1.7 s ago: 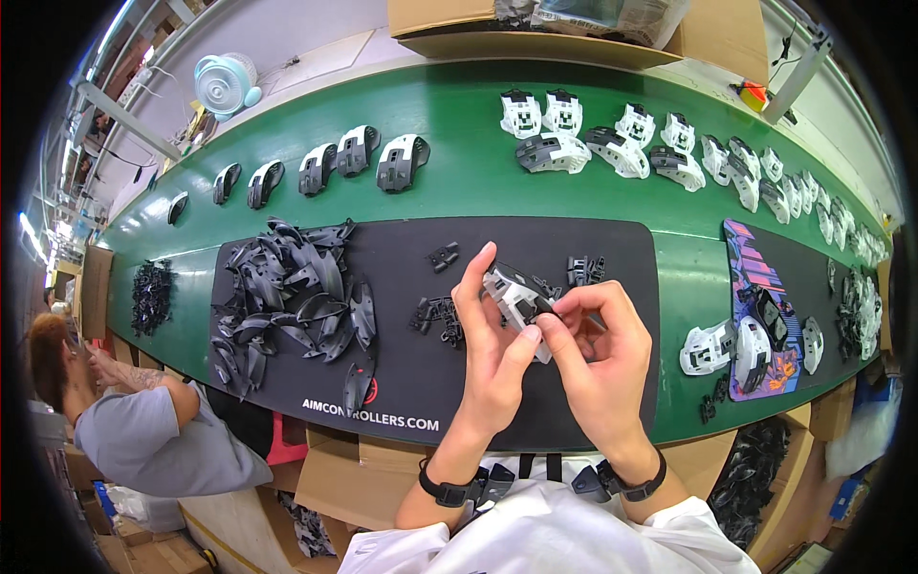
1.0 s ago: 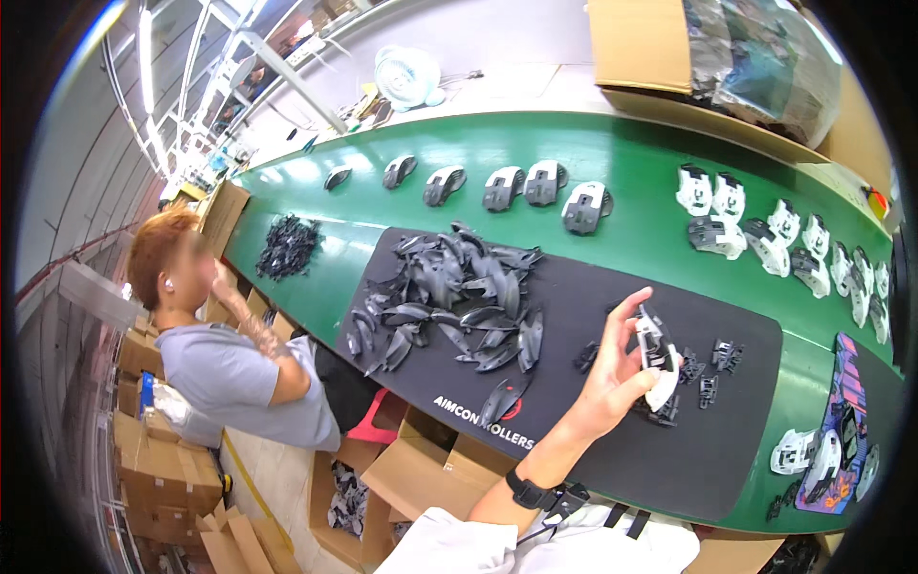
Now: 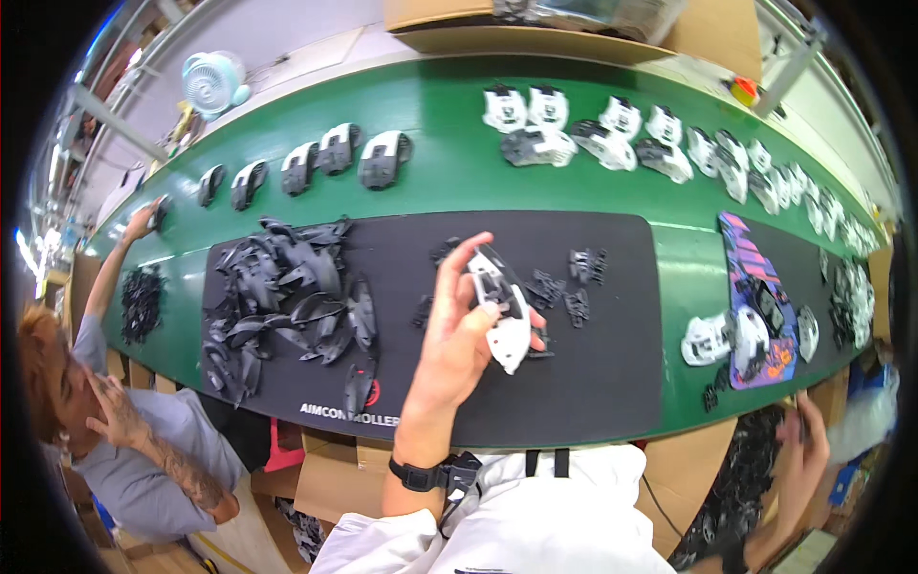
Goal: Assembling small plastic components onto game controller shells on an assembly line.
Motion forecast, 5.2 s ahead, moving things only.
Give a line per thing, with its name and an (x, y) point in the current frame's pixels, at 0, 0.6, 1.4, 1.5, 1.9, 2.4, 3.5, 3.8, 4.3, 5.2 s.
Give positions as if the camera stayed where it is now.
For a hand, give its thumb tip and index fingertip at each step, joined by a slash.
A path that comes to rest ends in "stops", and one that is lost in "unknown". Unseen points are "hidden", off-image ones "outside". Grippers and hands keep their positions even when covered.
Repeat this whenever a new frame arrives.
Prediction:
white and black plastic shell: (501, 307) (482, 340) (493, 316) (494, 313) (517, 314) (553, 347) (570, 355) (573, 357) (581, 359) (590, 329)
curved black side panel: hidden (558, 305) (544, 333) (541, 323) (533, 330) (565, 370) (577, 391) (580, 387) (587, 393) (595, 364)
left hand: (500, 306)/(485, 235) (476, 334)/(432, 264) (488, 326)/(447, 255) (487, 325)/(448, 254) (550, 358)/(495, 249) (573, 408)/(556, 273) (584, 426)/(577, 289) (577, 422)/(587, 292) (574, 423)/(596, 297) (586, 384)/(553, 276)
right hand: (788, 425)/(795, 399) (562, 324)/(552, 276) (554, 342)/(552, 317) (556, 343)/(555, 317) (546, 349)/(556, 313) (585, 353)/(583, 331) (606, 374)/(604, 355) (605, 364)/(606, 342) (613, 366)/(616, 351) (629, 359)/(627, 334)

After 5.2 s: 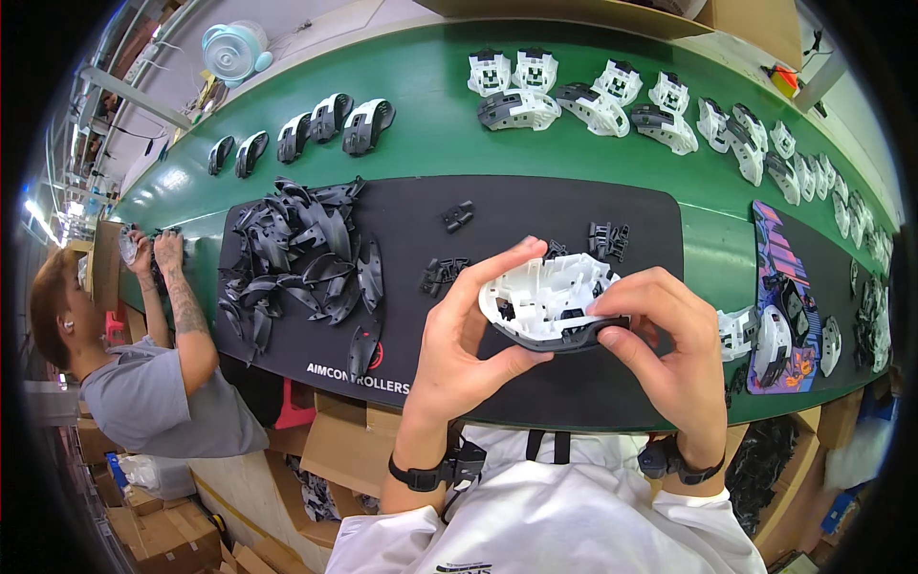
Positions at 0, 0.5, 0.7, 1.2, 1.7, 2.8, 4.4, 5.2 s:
white and black plastic shell: (548, 297) (527, 299) (500, 273) (414, 164) hidden (418, 119) stops
white and black plastic shell: (489, 73) (489, 73) (489, 73) (489, 73) (484, 82) (569, 277) (556, 302) (538, 287)
curved black side panel: (559, 339) (544, 337) (521, 311) (422, 173) hidden hidden hidden hidden
curved black side panel: hidden hidden hidden hidden hidden hidden (614, 289) (563, 297)
small black button piece: (456, 215) (456, 215) (456, 215) (456, 215) (527, 216) (576, 284) (545, 283) hidden
left hand: (550, 359)/(520, 238) (535, 334)/(496, 236) (501, 317)/(462, 213) (416, 142)/(371, 123) (492, 67)/(453, 74) (584, 320)/(562, 257) (545, 304)/(540, 253) (569, 326)/(528, 260)
right hand: (603, 339)/(600, 310) (576, 338)/(572, 320) (554, 325)/(554, 300) (537, 228)/(529, 185) (545, 203)/(546, 193) (602, 308)/(612, 292) (661, 334)/(659, 293) (571, 340)/(578, 327)

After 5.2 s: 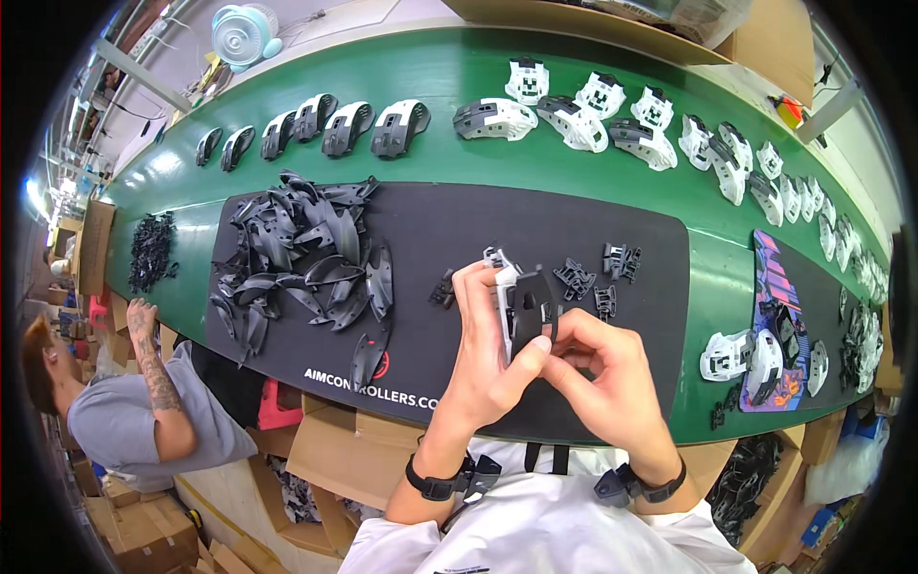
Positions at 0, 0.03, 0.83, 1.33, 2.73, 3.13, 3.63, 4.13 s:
white and black plastic shell: (509, 298) (511, 299) (554, 318) (520, 285) (449, 113) stops
white and black plastic shell: (495, 119) (495, 119) (495, 119) (495, 119) (520, 140) (483, 110) (511, 263) (528, 278)
curved black side panel: (532, 310) (532, 310) (572, 361) (547, 321) hidden hidden hidden hidden
small black button piece: hidden hidden hidden hidden hidden hidden (571, 284) (628, 287)
left hand: (537, 339)/(501, 271) (539, 341)/(503, 272) (568, 380)/(521, 252) (541, 323)/(475, 222) (512, 146)/(507, 114) (522, 130)/(489, 112) (504, 262)/(509, 247) (529, 300)/(540, 244)
right hand: (538, 353)/(546, 340) (540, 355)/(548, 343) (608, 364)/(617, 331) (573, 329)/(572, 306) (525, 298)/(523, 272) (556, 286)/(551, 276) (589, 293)/(593, 275) (630, 302)/(628, 278)

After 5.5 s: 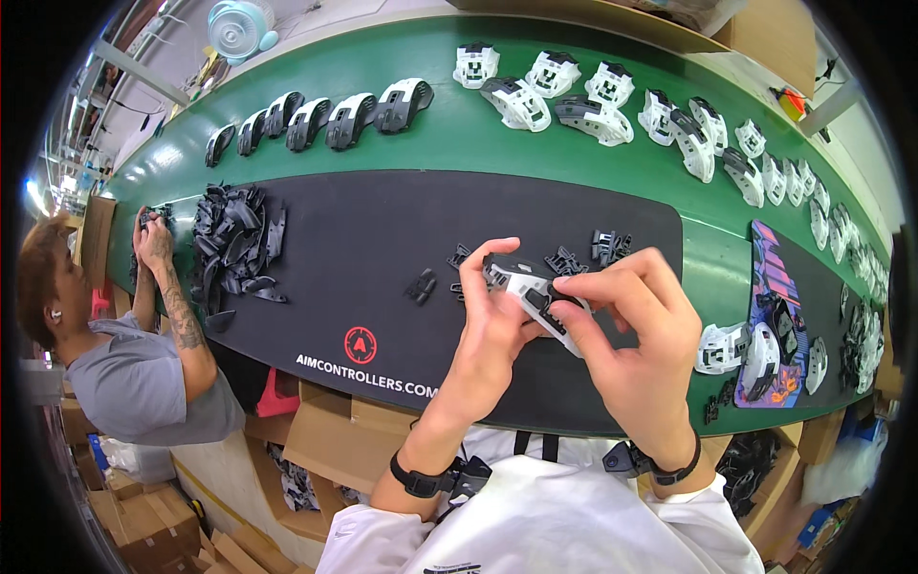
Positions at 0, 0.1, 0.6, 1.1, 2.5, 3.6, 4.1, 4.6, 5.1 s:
white and black plastic shell: (534, 300) (541, 294) (515, 269) (515, 274) (562, 326) (599, 319) (616, 379) (576, 327) (459, 214)
curved black side panel: hidden hidden hidden hidden (563, 376) (597, 376) (617, 469) (583, 390) (465, 230)
small black button piece: (541, 298) (547, 293) (513, 259) (511, 262) (588, 326) hidden hidden hidden hidden
left hand: (507, 287)/(509, 235) (538, 300)/(517, 229) (516, 277)/(503, 195) (518, 284)/(507, 198) (546, 292)/(581, 272) (601, 385)/(558, 258) (621, 415)/(580, 264) (597, 389)/(541, 237) (463, 186)/(430, 130)
right hand: (570, 307)/(573, 280) (574, 305)/(579, 275) (740, 496)/(745, 498) (741, 514)/(746, 512) (609, 386)/(592, 363) (613, 375)/(623, 352) (659, 411)/(648, 391) (627, 387)/(611, 346) (634, 278)/(654, 197)

